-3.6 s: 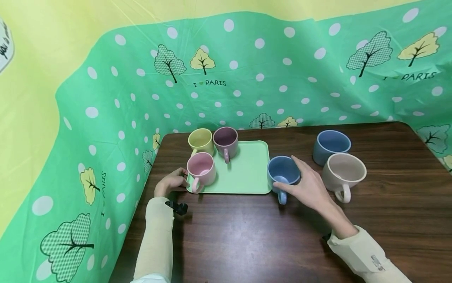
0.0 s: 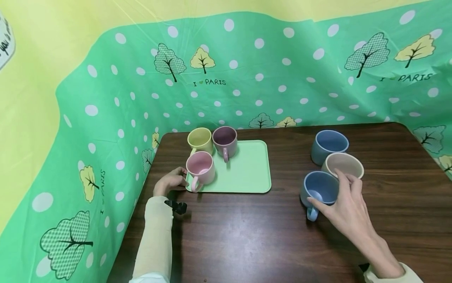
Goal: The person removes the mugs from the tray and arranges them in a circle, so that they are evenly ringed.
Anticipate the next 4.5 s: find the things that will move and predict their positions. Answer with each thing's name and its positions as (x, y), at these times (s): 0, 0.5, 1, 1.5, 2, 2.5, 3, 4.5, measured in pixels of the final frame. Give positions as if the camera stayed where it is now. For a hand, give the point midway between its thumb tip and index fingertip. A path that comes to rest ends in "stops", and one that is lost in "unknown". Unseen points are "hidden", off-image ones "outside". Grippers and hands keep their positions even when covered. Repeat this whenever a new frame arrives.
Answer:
right hand: (332, 185) (333, 184) (333, 183) (335, 182) (335, 182) (335, 181) (337, 181) (325, 158)

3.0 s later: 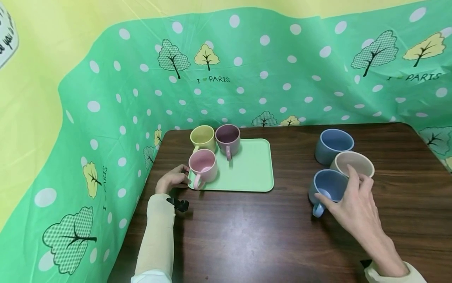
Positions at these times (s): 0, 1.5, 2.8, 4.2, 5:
right hand: (342, 181) (331, 158) (260, 144) (218, 158) (209, 160)

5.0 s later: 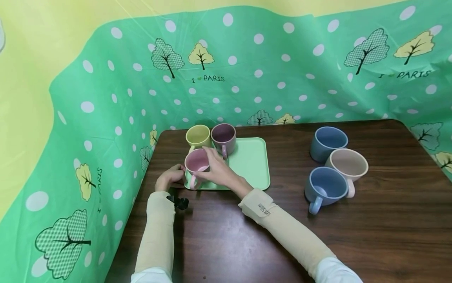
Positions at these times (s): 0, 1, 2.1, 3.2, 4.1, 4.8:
pink mug: (198, 165) (201, 167) (225, 164) (260, 160) (279, 162) (285, 165)
right hand: (204, 160) (205, 164) (229, 162) (267, 156) (288, 157) (295, 162)

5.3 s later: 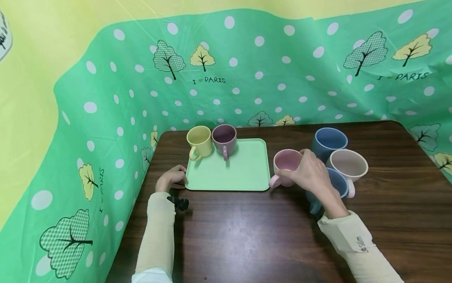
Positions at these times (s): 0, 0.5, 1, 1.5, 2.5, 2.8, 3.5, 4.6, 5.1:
right hand: (298, 163) (301, 164) (302, 166) (302, 168) (303, 168) (303, 169) (304, 159) (275, 133) (256, 131)

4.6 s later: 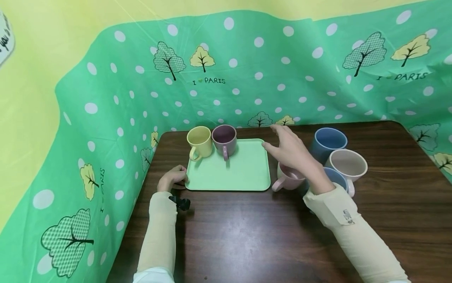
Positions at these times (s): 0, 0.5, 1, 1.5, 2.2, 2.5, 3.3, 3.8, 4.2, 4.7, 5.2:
dark purple mug: (225, 139) (225, 139) (225, 139) (224, 139) (224, 139) (223, 139) (226, 142) (230, 146) (236, 145) (243, 141) (254, 137)
right hand: (274, 134) (256, 131) (243, 131) (233, 132) (230, 134) (228, 133) (232, 136) (234, 138) (240, 139) (249, 134) (260, 129)

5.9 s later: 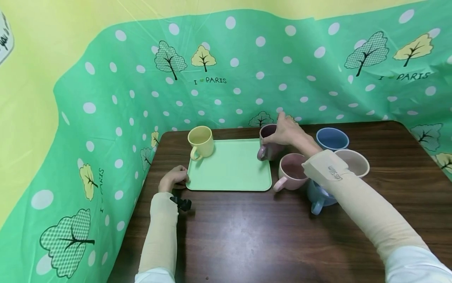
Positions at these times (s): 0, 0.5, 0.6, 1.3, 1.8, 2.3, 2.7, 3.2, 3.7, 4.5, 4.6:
dark purple mug: (271, 141) (279, 142) (279, 143) (281, 145) (282, 147) (282, 148) stops
right hand: (279, 130) (286, 133) (287, 133) (289, 135) (288, 136) (288, 136) (293, 128) (298, 122) (285, 116) (245, 127) (243, 128)

